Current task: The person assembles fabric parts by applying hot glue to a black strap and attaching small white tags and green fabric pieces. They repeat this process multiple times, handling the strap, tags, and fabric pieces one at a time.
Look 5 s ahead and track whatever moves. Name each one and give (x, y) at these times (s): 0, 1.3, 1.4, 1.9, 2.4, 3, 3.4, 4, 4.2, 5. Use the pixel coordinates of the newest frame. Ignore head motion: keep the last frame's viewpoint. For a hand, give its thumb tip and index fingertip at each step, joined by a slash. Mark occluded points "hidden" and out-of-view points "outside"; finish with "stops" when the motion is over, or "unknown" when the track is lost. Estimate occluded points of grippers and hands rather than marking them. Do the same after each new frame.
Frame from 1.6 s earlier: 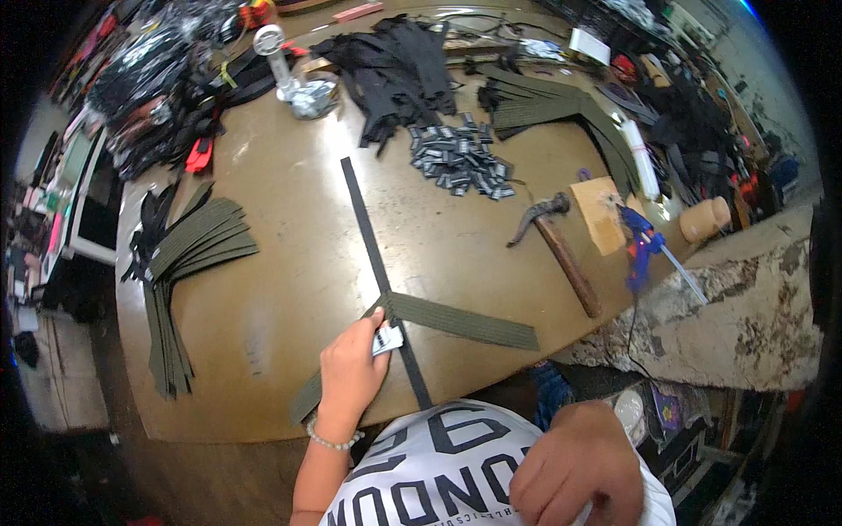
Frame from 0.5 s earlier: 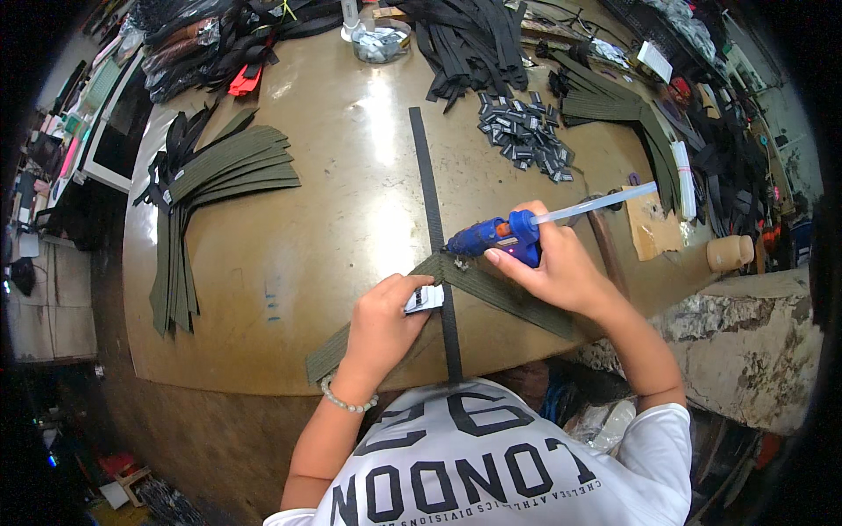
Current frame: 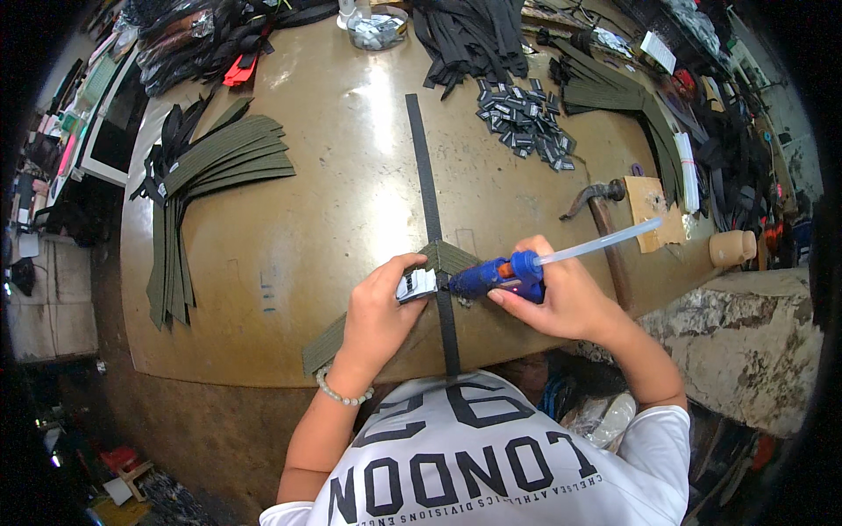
blue hot glue gun: (507, 275) (679, 236) stops
stack of white tags: (417, 284) (372, 282) (396, 293) (406, 377) (427, 338) (410, 295) (408, 280) (427, 288) (431, 289) (403, 311)
black webbing strap: (433, 230) (433, 230) (433, 230) (433, 230) (433, 230) (441, 244) (439, 225) (430, 213) stops
green V-shaped fabric piece: (439, 255) (436, 256) (436, 256) (437, 272) (432, 272) (430, 268) (445, 281) (453, 275) (456, 276) (438, 277)
small black label: hidden (525, 136) (546, 130) (454, 274) (446, 269) (440, 270) (444, 271) stops
left hand: (420, 294)/(421, 259) (384, 277)/(384, 256) (395, 300)/(400, 267) (415, 373)/(422, 347) (424, 339)/(432, 316) (426, 297)/(419, 280) (436, 283)/(414, 263) (438, 294)/(432, 254) (428, 304)/(437, 254) (396, 313)/(407, 276)
right hand: (495, 295)/(512, 255) (532, 139)/(530, 136) (553, 136)/(550, 128) (458, 285)/(458, 266) (447, 279)/(450, 265) (445, 277)/(449, 266) (429, 283)/(429, 237) (439, 229)/(447, 224) (467, 240)/(461, 226) (609, 243)/(620, 236)

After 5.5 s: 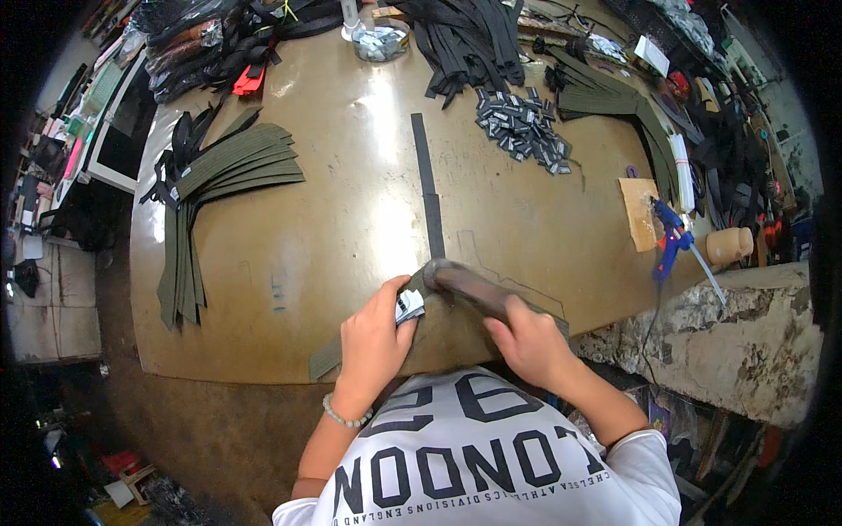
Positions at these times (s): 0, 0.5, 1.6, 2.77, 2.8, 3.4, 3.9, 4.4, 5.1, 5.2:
blue hot glue gun: (672, 233) (672, 233) (672, 233) (607, 203) (573, 217) (497, 235) (533, 267) (674, 233) stops
wooden-handled hammer: (476, 289) (596, 222) stops
stack of white tags: (409, 305) (371, 300) (411, 266) (410, 295) (414, 295) (421, 296) (403, 291) (349, 289) (413, 303) (417, 296)
black webbing strap: (433, 221) (455, 224) (434, 275) (443, 291) stops
green V-shaped fabric piece: (426, 277) (416, 263) (446, 261) (438, 256) stops
left hand: (408, 314)/(403, 280) (408, 287)/(409, 287) (416, 273)/(413, 252) (399, 302)/(412, 262) (402, 305)/(416, 265) (408, 308)/(423, 264) (406, 289)/(406, 254) (344, 265)/(339, 224) (423, 282)/(400, 234) (432, 289)/(413, 240)
right hand: (484, 325)/(503, 313) (542, 237)/(536, 216) (441, 253)/(430, 231) (607, 235)/(621, 212) (566, 250)/(585, 208) (491, 257)/(507, 215) (527, 287)/(541, 255) (670, 247)/(686, 244) (439, 294)/(437, 283) (451, 288)/(450, 284)

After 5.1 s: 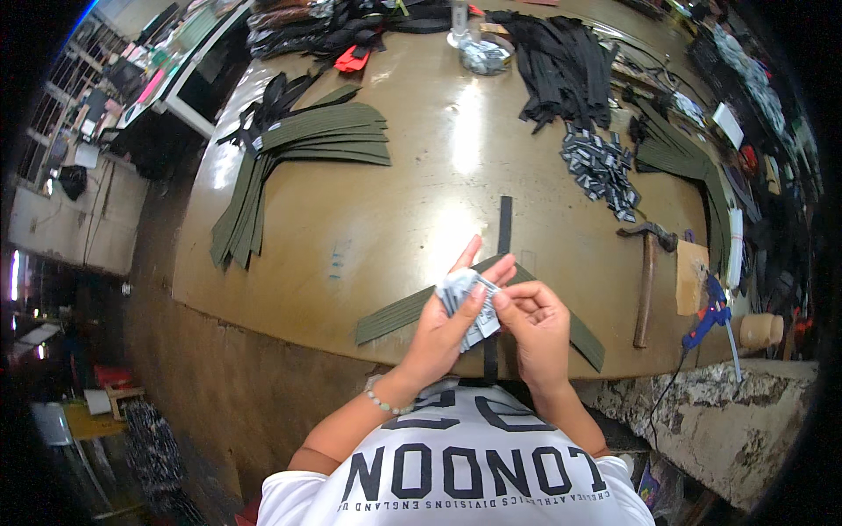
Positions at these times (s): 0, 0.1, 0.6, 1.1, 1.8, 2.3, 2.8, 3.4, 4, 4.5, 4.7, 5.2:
stack of white tags: (467, 305) (472, 300) (517, 320) (473, 310) (468, 322) (481, 323) (476, 318) (467, 273) (473, 274) (477, 279) (478, 279) (488, 283)
black webbing strap: (504, 239) (504, 239) (504, 239) (504, 239) (504, 239) (504, 239) (504, 239) (504, 239) (504, 239) (523, 265) (520, 262) (508, 215)
single white tag: hidden (495, 292) (534, 323) (543, 313) (513, 318) (520, 318) (516, 319) (494, 272) (498, 269) (494, 270) stops
left hand: (483, 286)/(470, 238) (489, 295)/(481, 248) (525, 325)/(527, 268) (496, 316)/(500, 276) (503, 323)/(501, 315) (517, 323)/(516, 309) (507, 321)/(503, 316) (486, 275)/(470, 271) (487, 275)/(479, 258) (489, 278)/(483, 266) (488, 280)/(485, 270) (492, 292)/(498, 259)
right hand: (493, 302)/(494, 293) (505, 300)/(505, 296) (544, 320)/(538, 327) (565, 321)/(564, 324) (526, 329)/(524, 301) (525, 329)/(526, 313) (526, 320)/(521, 312) (501, 270)/(511, 272) (517, 323)/(534, 307) (520, 261)/(510, 249) (514, 258)/(506, 245) (527, 193)/(518, 176)

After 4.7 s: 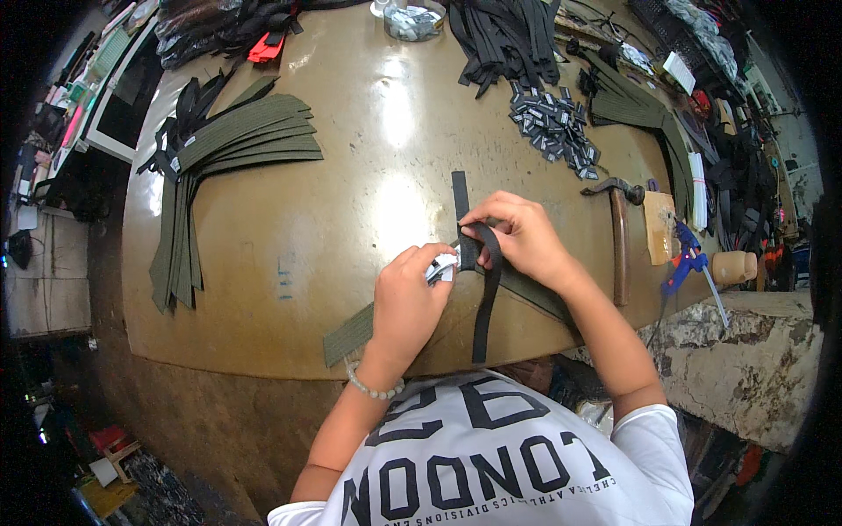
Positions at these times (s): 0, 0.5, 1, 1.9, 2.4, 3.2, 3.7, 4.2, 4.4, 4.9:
blue hot glue gun: (688, 254) (688, 254) (688, 254) (688, 254) (688, 254) (688, 254) (688, 254) (688, 253) (654, 212) (517, 252)
stack of white tags: (441, 267) (452, 268) (420, 270) (429, 222) (200, 148) (415, 351) (443, 369) (439, 380) stops
black webbing strap: (487, 243) (462, 193) (461, 193) (499, 165) (181, 106) (181, 120) (181, 120) (181, 120) hidden hidden
green V-shaped fabric piece: (472, 259) (471, 254) (473, 256) (489, 229) (223, 117) (184, 156) (184, 156) (184, 156) hidden hidden
single white tag: (455, 252) (453, 254) (450, 256) (478, 225) (347, 197) (173, 175) (173, 175) (173, 175) hidden hidden
black webbing strap: hidden hidden hidden hidden hidden (473, 233) (446, 229) stops
left hand: (452, 266)/(447, 255) (458, 276)/(458, 240) (436, 267)/(428, 242) (419, 232)/(429, 214) (212, 134)/(212, 126) (441, 352)/(432, 346) (459, 369)/(455, 348) (450, 374)/(456, 357) stops
right hand: (476, 236)/(464, 224) (480, 164)/(466, 146) (603, 261)/(606, 249) (619, 238)/(627, 236) (603, 250)/(619, 247) (487, 162)/(478, 165) (442, 95)/(455, 83) (682, 253)/(687, 255) (661, 230)/(658, 220) (511, 273)/(525, 234)

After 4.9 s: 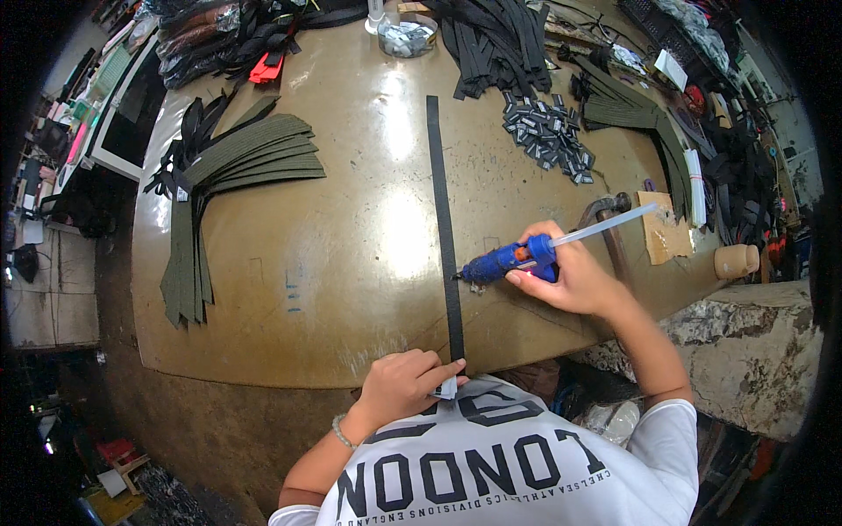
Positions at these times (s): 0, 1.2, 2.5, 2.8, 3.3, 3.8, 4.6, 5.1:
blue hot glue gun: (513, 259) (690, 257) (690, 257) (690, 257) (690, 257) (681, 225) (514, 280) (687, 242)
stack of white tags: (446, 388) (434, 389) (444, 386) (444, 387) (425, 303) (424, 297) (424, 296) (424, 304)
green V-shaped fabric piece: (651, 112) (661, 124) (451, 261) (450, 262) (451, 269) stops
left hand: (457, 381)/(461, 364) (453, 381)/(451, 367) (454, 380)/(460, 363) (454, 382)/(460, 364) (421, 305)/(438, 273) (434, 294)/(430, 268) (436, 292)/(429, 266) (432, 300)/(427, 273)
right hand: (510, 280)/(522, 242) (653, 129)/(660, 125) (455, 261)/(455, 239) (459, 269)/(462, 250) (459, 299)/(461, 261) (671, 223)/(681, 222) (501, 298)/(532, 264) (680, 256)/(682, 277)

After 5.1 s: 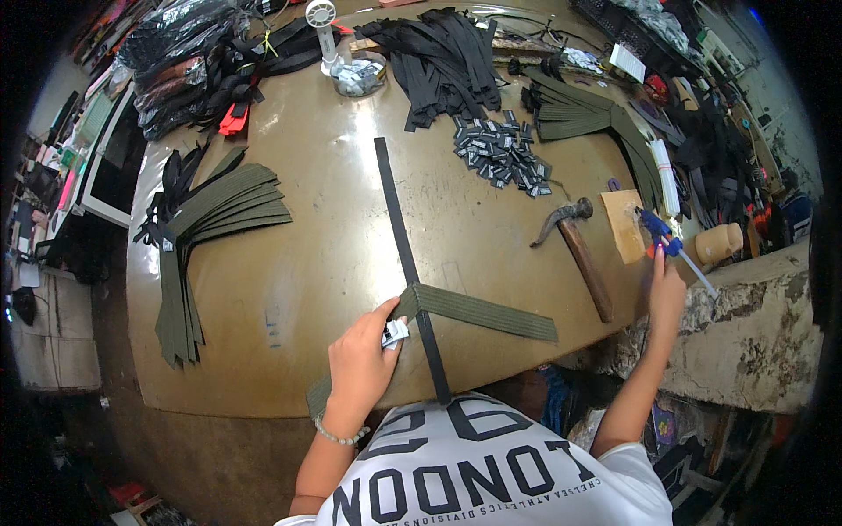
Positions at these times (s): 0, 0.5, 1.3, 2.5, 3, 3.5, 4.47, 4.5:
wooden-handled hammer: (579, 252) (579, 252) (579, 252) (579, 252) (579, 252) (579, 252) (566, 250) (560, 255)
stack of white tags: (395, 331) (374, 343) (395, 353) (385, 315) (398, 313) (403, 315) (391, 338) (391, 337)
green V-shaped fabric piece: (416, 297) (414, 298) (412, 295) (416, 297) (430, 304) (431, 306) (424, 303) (424, 302)
small black label: hidden (499, 156) (430, 336) (405, 297) hidden hidden (412, 305) (412, 305)
left hand: (402, 327)/(394, 302) (385, 331)/(380, 311) (427, 343)/(416, 330) (406, 305)/(397, 291) (411, 309)/(403, 297) (420, 308)/(406, 293) (396, 329)/(392, 308) (397, 329)/(392, 309)
right hand: (655, 250)/(662, 270) (494, 158)/(497, 153) (444, 336)/(426, 313) (444, 397)/(421, 380) (423, 288)/(424, 280) (417, 277)/(427, 273) (570, 260)/(574, 268) (564, 266)/(565, 281)

